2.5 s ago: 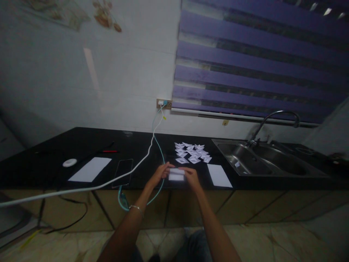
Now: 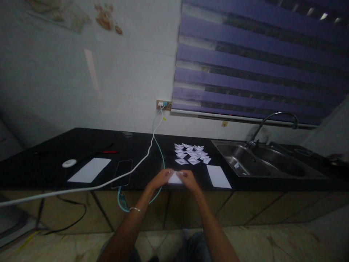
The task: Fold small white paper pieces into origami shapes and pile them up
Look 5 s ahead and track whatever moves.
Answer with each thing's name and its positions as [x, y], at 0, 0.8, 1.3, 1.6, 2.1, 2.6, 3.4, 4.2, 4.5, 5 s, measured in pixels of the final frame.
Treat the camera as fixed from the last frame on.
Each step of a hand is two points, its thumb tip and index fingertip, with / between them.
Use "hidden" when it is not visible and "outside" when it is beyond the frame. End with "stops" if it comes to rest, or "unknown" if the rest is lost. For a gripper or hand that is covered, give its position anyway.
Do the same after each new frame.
left hand: [174, 172]/[172, 178] [175, 173]/[173, 181] [175, 174]/[175, 173] [171, 172]/[172, 169] [170, 172]/[173, 169] [172, 169]/[171, 175] [172, 170]/[174, 171] [173, 170]/[175, 167] [174, 173]/[175, 168] [175, 172]/[176, 170]
right hand: [178, 173]/[178, 178] [180, 171]/[180, 176] [179, 172]/[177, 172] [180, 172]/[177, 171] [181, 172]/[178, 170] [181, 171]/[184, 161] [175, 176]/[174, 171] [178, 171]/[176, 170] [180, 171]/[178, 171] [180, 171]/[179, 173]

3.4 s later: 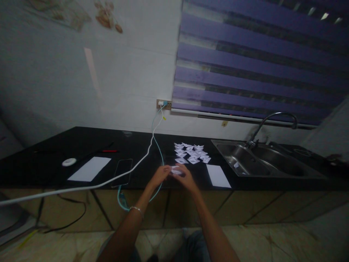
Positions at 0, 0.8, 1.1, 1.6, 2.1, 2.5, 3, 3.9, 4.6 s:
right hand: [175, 175]/[174, 170] [178, 171]/[176, 169] [179, 170]/[178, 170] [180, 171]/[179, 172] [181, 169]/[179, 170] [181, 170]/[180, 172] [181, 170]/[179, 171] [180, 170]/[179, 171] [179, 171]/[182, 165]

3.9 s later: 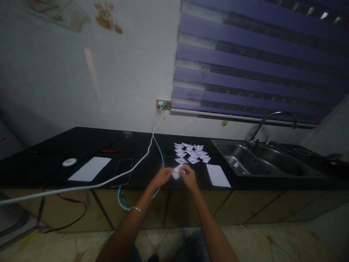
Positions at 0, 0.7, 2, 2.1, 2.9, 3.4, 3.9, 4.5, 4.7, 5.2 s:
right hand: [180, 170]/[179, 171] [179, 171]/[182, 165] [177, 174]/[177, 170] [177, 173]/[177, 170] [179, 173]/[176, 171] [182, 168]/[180, 165] [180, 170]/[179, 169] [176, 176]/[173, 174] stops

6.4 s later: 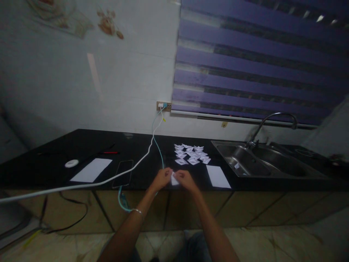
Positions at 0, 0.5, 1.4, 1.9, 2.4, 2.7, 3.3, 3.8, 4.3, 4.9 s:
left hand: [173, 171]/[173, 176] [175, 172]/[175, 177] [174, 170]/[176, 170] [174, 170]/[174, 172] [174, 170]/[174, 173] [173, 170]/[174, 174] [176, 173]/[174, 180] [174, 170]/[174, 176] stops
right hand: [175, 175]/[175, 178] [175, 175]/[176, 179] [179, 172]/[179, 172] [176, 175]/[177, 174] [176, 175]/[176, 174] [176, 175]/[177, 175] [177, 174]/[180, 173] [179, 171]/[181, 168] [179, 171]/[179, 165] [179, 170]/[179, 168]

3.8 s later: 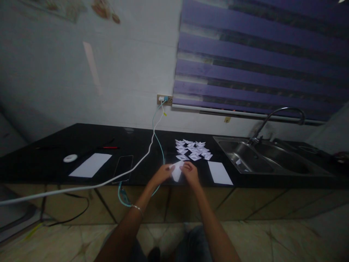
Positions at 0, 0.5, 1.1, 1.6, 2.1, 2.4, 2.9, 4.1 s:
small white paper sheet: [177, 171] [177, 170] [176, 169] [177, 170] [175, 170] [174, 169] [175, 168] [172, 163]

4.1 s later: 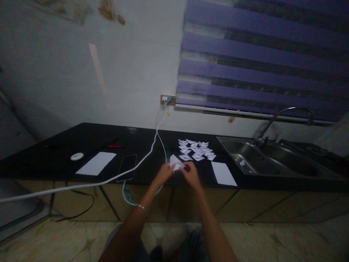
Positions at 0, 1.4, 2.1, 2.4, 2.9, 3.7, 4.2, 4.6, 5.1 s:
small white paper sheet: [176, 163] [180, 171] [180, 171] [180, 172] [179, 169] [180, 170] [179, 171] [180, 171] [179, 168]
left hand: [176, 164]/[175, 171] [180, 173]/[178, 171] [177, 171]/[178, 169] [175, 171]/[178, 170] [176, 164]/[178, 166] [179, 170]/[178, 172] [178, 170]/[177, 175] [176, 168]/[177, 175] [174, 166]/[172, 175]

